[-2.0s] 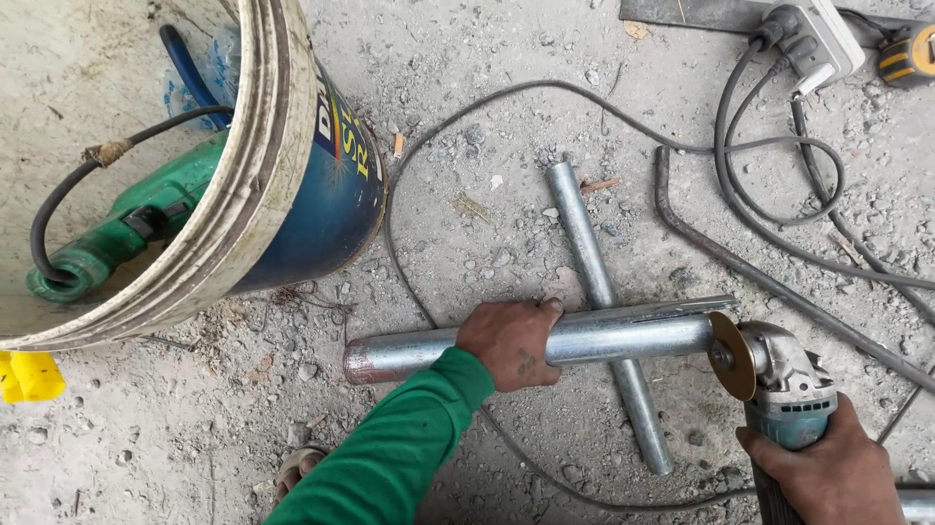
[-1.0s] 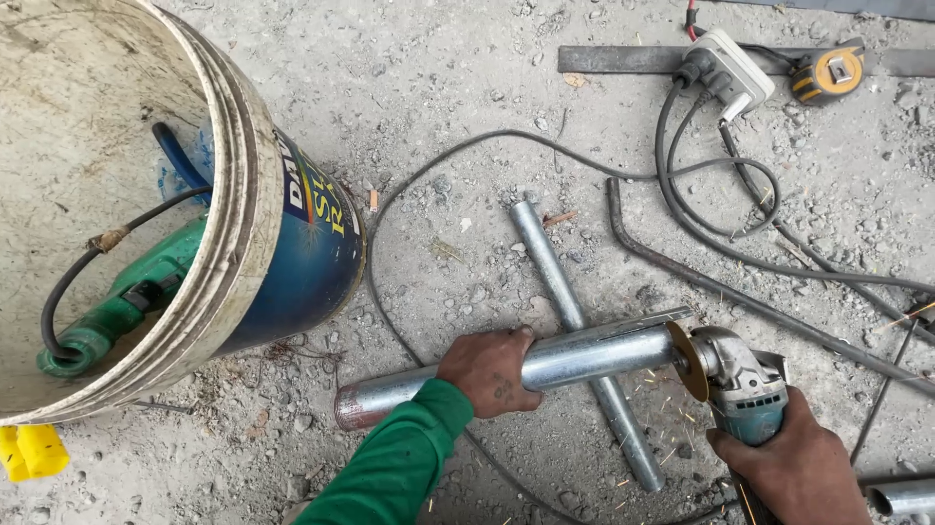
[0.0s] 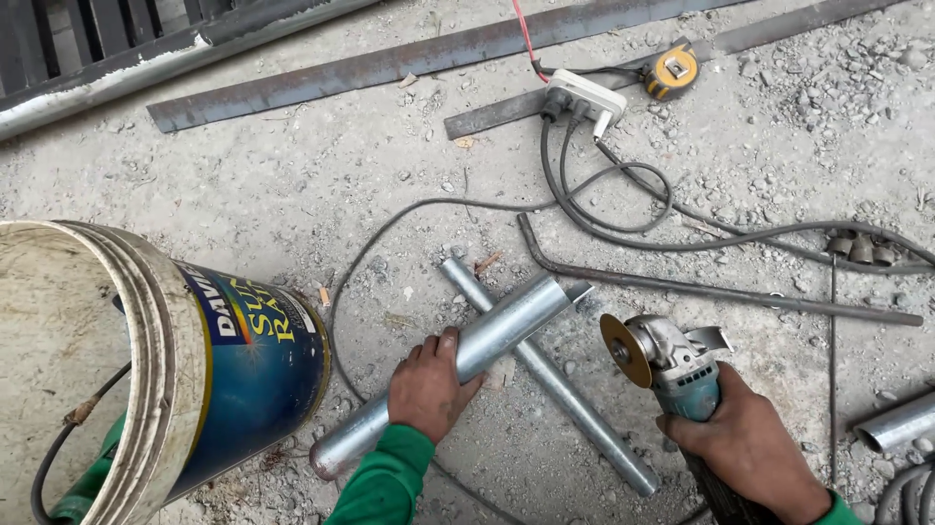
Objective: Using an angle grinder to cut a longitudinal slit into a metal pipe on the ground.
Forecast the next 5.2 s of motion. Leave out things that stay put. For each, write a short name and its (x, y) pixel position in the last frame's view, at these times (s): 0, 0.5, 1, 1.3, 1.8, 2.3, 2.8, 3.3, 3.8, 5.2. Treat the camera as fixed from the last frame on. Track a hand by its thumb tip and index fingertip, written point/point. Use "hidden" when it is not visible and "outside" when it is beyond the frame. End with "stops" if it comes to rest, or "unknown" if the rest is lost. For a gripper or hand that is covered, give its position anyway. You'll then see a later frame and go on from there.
thick galvanized metal pipe with slit end: (450, 372) (463, 387) (489, 426) (495, 433) (498, 432) (499, 431) (497, 432) (498, 434) (502, 431) (490, 422)
teal angle grinder: (687, 388) (694, 405) (726, 455) (719, 449) (719, 446) (715, 447) (721, 448) (724, 444) (723, 432) (737, 437)
left hand: (484, 376)/(453, 337) (490, 410)/(465, 360) (527, 439)/(501, 393) (527, 445)/(501, 395) (525, 444)/(500, 397) (522, 442)/(501, 398) (506, 425)/(500, 398) (505, 425)/(498, 401) (507, 427)/(503, 402) (522, 443)/(503, 386)
right hand: (664, 426)/(689, 410) (666, 440)/(696, 420) (689, 484)/(733, 457) (686, 487)/(736, 439) (687, 480)/(725, 446) (680, 481)/(718, 442) (685, 478)/(726, 438) (687, 475)/(733, 429) (691, 471)/(741, 430) (699, 479)/(739, 447)

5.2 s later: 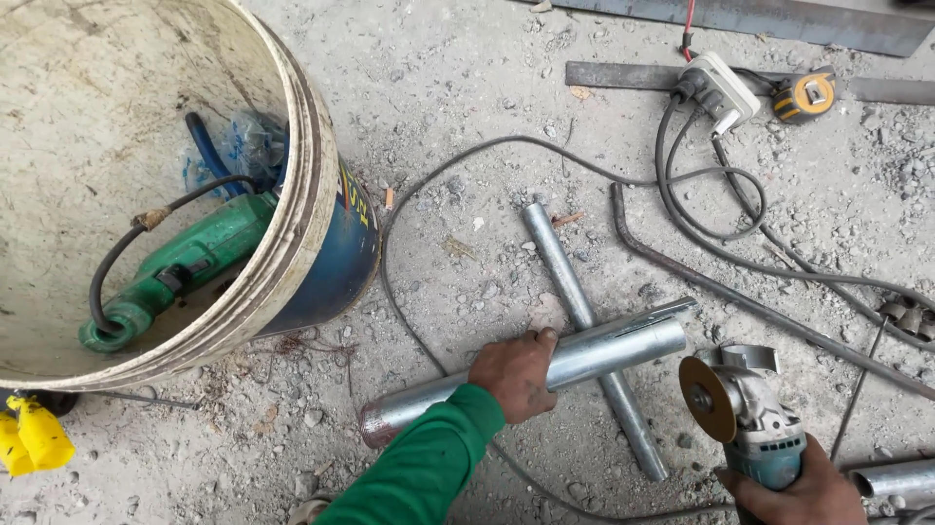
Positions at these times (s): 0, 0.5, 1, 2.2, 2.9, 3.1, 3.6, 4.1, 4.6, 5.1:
thick galvanized metal pipe with slit end: (526, 373) (537, 369) (527, 367) (515, 355) (528, 399) (526, 401) (531, 398) stops
teal angle grinder: (765, 449) (793, 435) (779, 489) (747, 474) (747, 456) (743, 454) (752, 437) (749, 437) (752, 436) (744, 423)
left hand: (555, 401)/(547, 343) (573, 400)/(561, 346) (553, 402)/(552, 358) (561, 377)/(540, 330) (552, 380)/(554, 368) stops
right hand: (720, 477)/(760, 459) (745, 458)/(784, 438) (740, 507)/(776, 473) (712, 494)/(783, 461) (714, 484)/(756, 475) (706, 487)/(744, 474) (715, 469)/(764, 443) (709, 473)/(752, 451) (708, 469)/(762, 453) (704, 453)/(757, 440)

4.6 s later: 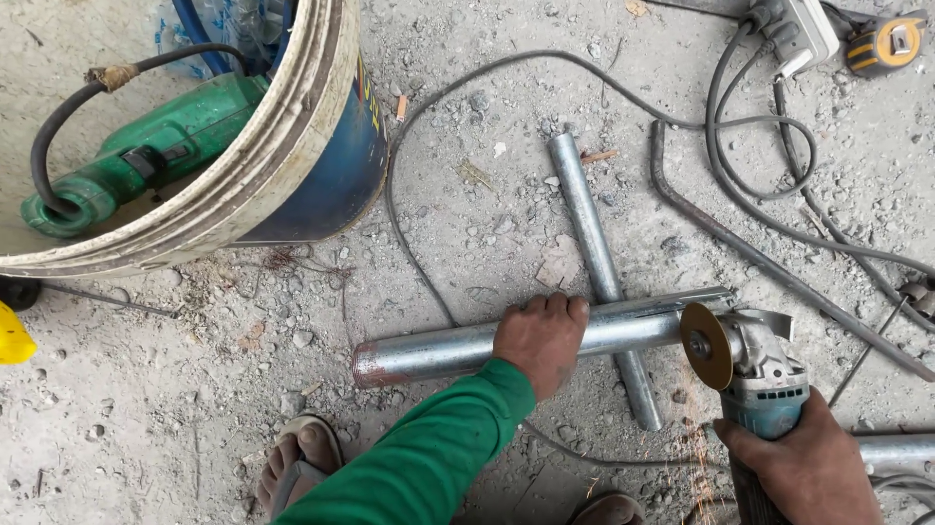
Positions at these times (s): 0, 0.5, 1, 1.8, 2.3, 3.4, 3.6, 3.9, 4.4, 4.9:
teal angle grinder: (767, 401) (762, 387) (767, 416) (773, 428) (760, 418) (759, 411) (759, 409) (761, 392) (767, 383) (762, 407)
left hand: (560, 333)/(570, 312) (565, 328)/(569, 311) (563, 337)/(573, 313) (590, 360)/(575, 285) (588, 362)/(573, 310) (592, 362)/(575, 301) (593, 359)/(570, 311) stops
right hand: (717, 428)/(771, 418) (717, 413)/(770, 405) (720, 439)/(777, 425) (726, 452)/(770, 451) (716, 441)/(753, 435) (710, 435)/(761, 428) (711, 432)/(769, 422) (719, 419)/(771, 406) (721, 415)/(776, 397) (713, 432)/(779, 426)

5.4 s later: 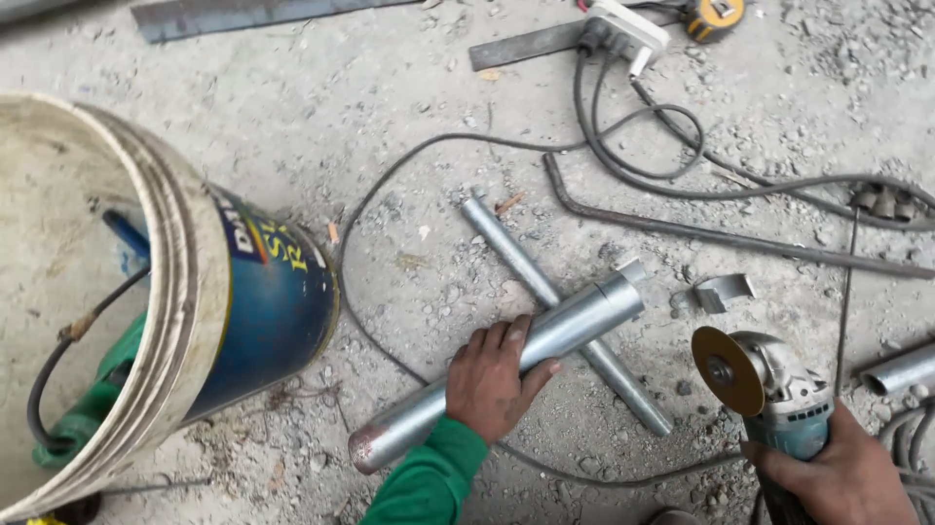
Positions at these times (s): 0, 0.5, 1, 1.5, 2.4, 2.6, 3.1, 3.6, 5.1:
thick galvanized metal pipe with slit end: (500, 367) (508, 350) (506, 352) (504, 349) (505, 340) (509, 342) (511, 342) (506, 340) (501, 357)
teal angle grinder: (789, 423) (752, 417) (734, 359) (721, 330) (724, 318) (724, 319) (715, 302) (726, 325) (728, 361)
right hand: (746, 457)/(783, 420) (720, 446)/(744, 432) (708, 395)/(750, 379) (696, 370)/(734, 349) (697, 360)/(740, 330) (698, 360)/(741, 330) (688, 343)/(735, 312) (696, 364)/(750, 342) (710, 401)/(746, 386)

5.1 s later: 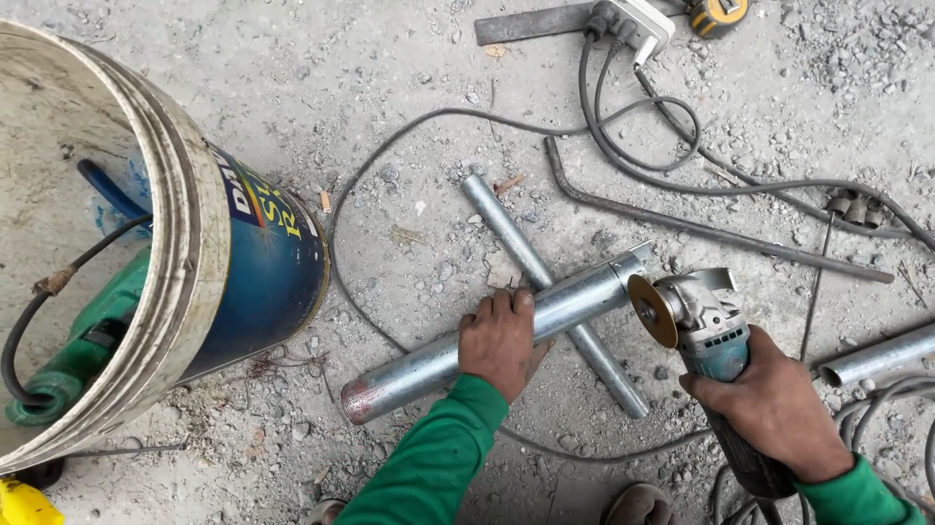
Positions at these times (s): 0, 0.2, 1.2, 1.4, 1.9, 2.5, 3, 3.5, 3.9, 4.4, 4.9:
thick galvanized metal pipe with slit end: (495, 337) (495, 341) (499, 337) (499, 335) (502, 333) (498, 332) (503, 328) (501, 333) (499, 332) (495, 312) (508, 290)
teal angle grinder: (714, 350) (712, 348) (721, 342) (725, 347) (730, 347) (722, 338) (724, 344) (720, 334) (721, 349) (745, 386) (734, 403)
left hand: (548, 340)/(521, 300) (549, 340)/(522, 298) (526, 315)/(524, 298) (525, 311)/(523, 299) (526, 312)/(524, 297) (524, 308)/(522, 298) (548, 338)/(523, 288) (532, 320)/(523, 295) (525, 310)/(522, 294) (550, 327)/(530, 277) (545, 295)/(521, 258)
right hand: (695, 387)/(729, 375) (687, 382)/(717, 366) (686, 374)/(728, 350) (691, 377)/(735, 354) (694, 379)/(742, 350) (684, 367)/(734, 340) (688, 372)/(741, 350) (685, 364)/(732, 338) (686, 383)/(726, 363) (708, 413)/(735, 392) (705, 432)/(725, 402)

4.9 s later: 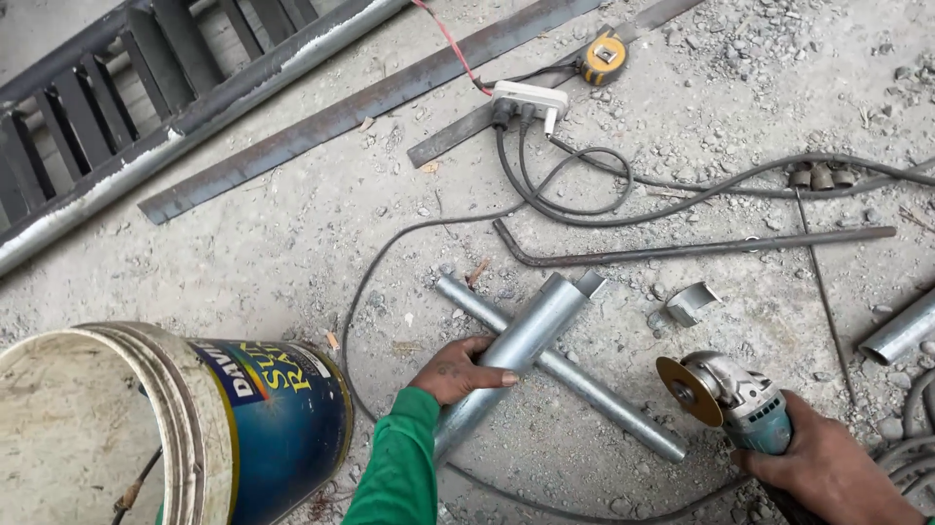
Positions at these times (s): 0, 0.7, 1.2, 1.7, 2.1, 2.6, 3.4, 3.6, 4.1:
thick galvanized metal pipe with slit end: (488, 379) (481, 372) (499, 409) stops
teal angle grinder: (758, 421) (744, 420) (732, 406) (694, 362) (696, 352) stops
left hand: (514, 378)/(498, 340) (494, 361)/(487, 334) (549, 398)/(510, 357) (547, 403)/(511, 360) (548, 405)/(513, 363) (549, 407)/(513, 362) (545, 409)/(513, 359) stops
right hand: (736, 463)/(753, 421) (724, 458)/(741, 417) (711, 442)/(755, 376) (680, 404)/(711, 378) (684, 393)/(713, 366) (683, 393)/(718, 357) (675, 396)/(707, 353) (673, 395)/(709, 348) (676, 396)/(718, 351)

